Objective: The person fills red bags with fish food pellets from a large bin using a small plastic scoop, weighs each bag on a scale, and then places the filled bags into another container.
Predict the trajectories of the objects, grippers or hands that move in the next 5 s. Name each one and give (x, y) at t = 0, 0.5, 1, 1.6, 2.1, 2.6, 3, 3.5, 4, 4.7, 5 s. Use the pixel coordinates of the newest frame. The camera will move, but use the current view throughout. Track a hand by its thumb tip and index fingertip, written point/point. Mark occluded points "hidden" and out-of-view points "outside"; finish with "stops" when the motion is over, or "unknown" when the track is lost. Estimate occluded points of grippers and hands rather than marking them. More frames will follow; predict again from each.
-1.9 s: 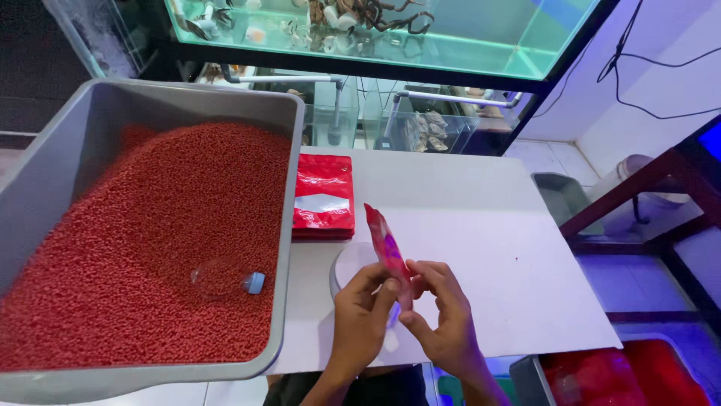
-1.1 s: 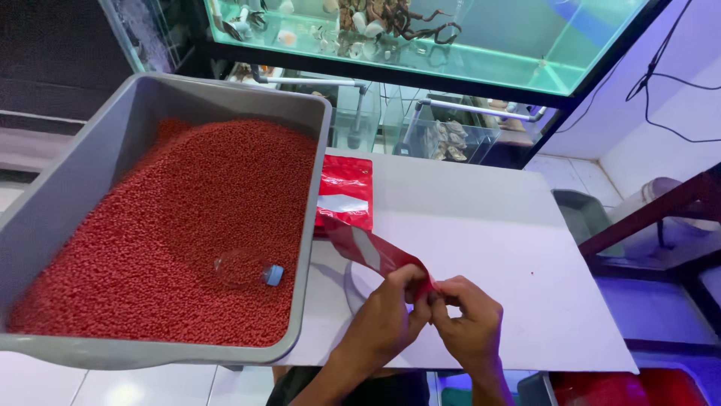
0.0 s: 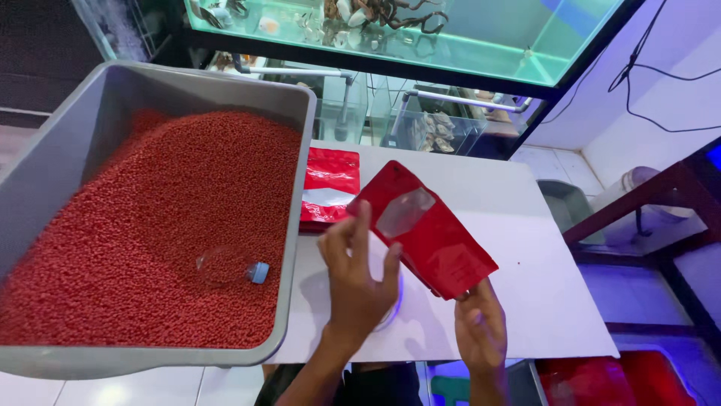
red pouch with clear window: (424, 229) (420, 244) (434, 254) (434, 249) (425, 262) (430, 253) (418, 227) (251, 231) (86, 220) (101, 230) (135, 239)
clear bottle scoop with blue cap: (232, 268) (232, 268) (232, 268) (232, 268) (232, 268) (232, 268) (232, 268) (229, 268) (225, 267) (235, 226) (222, 173)
left hand: (396, 244)/(363, 205) (364, 214)/(374, 205) (367, 226)/(369, 225) (367, 231)/(367, 220) (348, 225)/(371, 223) (356, 228)/(360, 228) (429, 282)/(408, 214) (295, 266)/(268, 175) (149, 236)/(29, 169) (150, 251)/(52, 192) (185, 267)/(98, 191)
right hand: (474, 308)/(461, 255) (468, 309)/(445, 267) (475, 293)/(463, 279) (475, 295)/(471, 273) (454, 295)/(462, 287) (469, 311)/(476, 275) (451, 274)/(446, 254) (301, 273)/(295, 251) (242, 276)/(259, 260) (250, 232)/(252, 219) (246, 174)/(213, 147)

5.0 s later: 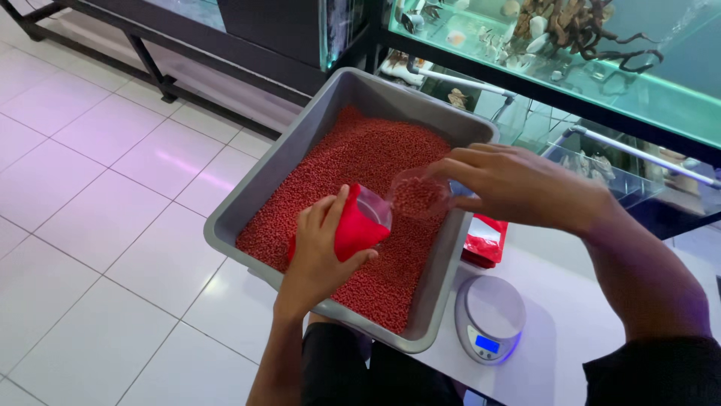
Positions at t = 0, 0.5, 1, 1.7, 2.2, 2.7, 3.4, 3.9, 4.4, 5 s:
red pouch with clear window: (355, 227) (350, 222) (347, 221) (357, 224) (359, 220) (361, 232) (328, 214) (338, 217) (356, 222) (355, 222)
clear bottle scoop with blue cap: (422, 194) (392, 178) (377, 263) (422, 185) (395, 193) (381, 216) (372, 193) (382, 249) (423, 179) (411, 196)
left hand: (377, 258)/(346, 187) (373, 251)/(335, 184) (369, 246)/(331, 183) (375, 257)/(346, 188) (362, 246)/(344, 191) (384, 270)/(346, 185) (353, 231)/(308, 178) (359, 241)/(318, 179) (373, 255)/(339, 184) (372, 257)/(339, 191)
right hand: (453, 210)/(433, 179) (424, 190)/(409, 173) (396, 283)/(401, 284) (447, 199)/(426, 163) (419, 195)/(403, 180) (389, 237)/(386, 210) (390, 196)/(379, 183) (399, 265)/(396, 244) (447, 190)/(421, 159) (428, 200)/(422, 193)

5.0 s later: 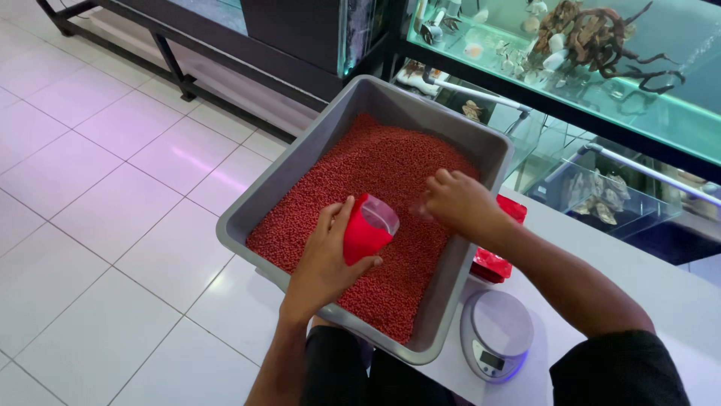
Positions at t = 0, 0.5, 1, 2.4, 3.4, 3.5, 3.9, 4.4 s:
clear bottle scoop with blue cap: (424, 206) (410, 265) (442, 191) (435, 220) (386, 270) (384, 280) (409, 263) (420, 203)
right hand: (441, 212)/(434, 205) (428, 284)/(431, 265) (465, 200)/(440, 173) (455, 233)/(452, 213) (402, 265)/(401, 272) (403, 283)/(403, 282) (431, 269)/(423, 252) (451, 215)/(428, 185)

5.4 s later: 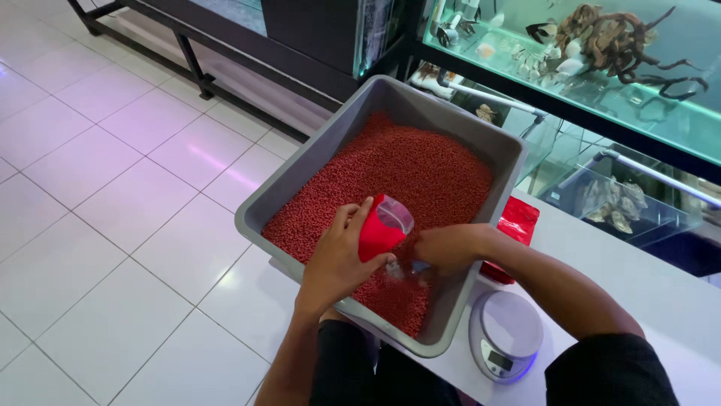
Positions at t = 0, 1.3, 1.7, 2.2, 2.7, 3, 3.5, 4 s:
clear bottle scoop with blue cap: (403, 271) (424, 251) (412, 275) (461, 196) (430, 183) (410, 258) (416, 264) (446, 189)
right hand: (421, 293)/(422, 273) (440, 242)/(435, 242) (436, 297)/(429, 280) (490, 203)/(467, 186) (467, 194)/(438, 174) (431, 248)/(425, 250) (434, 280)/(436, 263) (464, 201)/(455, 179)

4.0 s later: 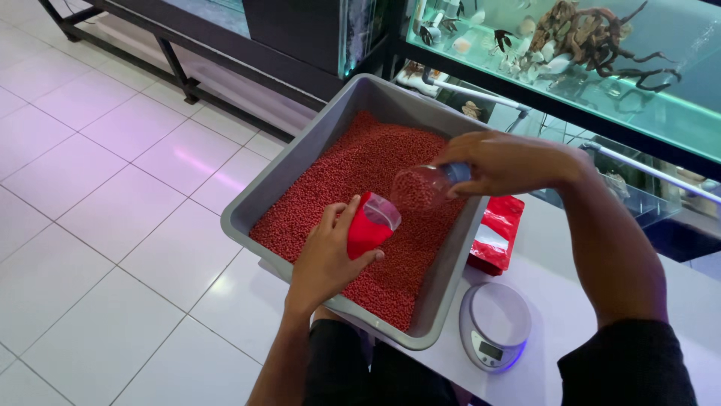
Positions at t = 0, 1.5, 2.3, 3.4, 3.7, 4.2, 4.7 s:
clear bottle scoop with blue cap: (428, 185) (435, 208) (417, 208) (434, 187) (400, 194) (409, 218) (389, 268)
right hand: (447, 196)/(437, 175) (447, 219)/(441, 202) (434, 218)/(428, 201) (460, 193)/(437, 175) (428, 200)/(405, 177) (417, 219)/(412, 211) (405, 290)/(404, 278)

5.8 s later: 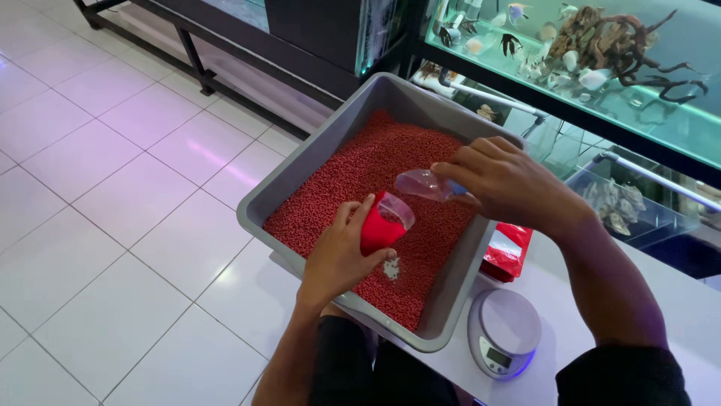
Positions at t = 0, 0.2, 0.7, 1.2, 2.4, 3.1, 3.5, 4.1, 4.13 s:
red pouch with clear window: (383, 226) (381, 224) (382, 224) (384, 224) (378, 224) (387, 241) (390, 238) (485, 250) (507, 254)
clear bottle scoop with blue cap: (428, 185) (427, 227) (409, 273) (448, 185) (405, 274) stops
left hand: (394, 257)/(373, 196) (393, 255)/(372, 196) (394, 256)/(372, 194) (396, 256)/(375, 194) (388, 253)/(372, 193) (367, 228)/(363, 196) (364, 220)/(361, 204) (449, 224)/(448, 212) (462, 228)/(462, 216)
right hand: (457, 203)/(435, 175) (439, 234)/(436, 215) (424, 292)/(425, 279) (467, 194)/(454, 172) (384, 243)/(396, 251) (412, 225)/(420, 242) (434, 213)/(436, 226) (565, 250)/(532, 245) (585, 261)/(549, 250)

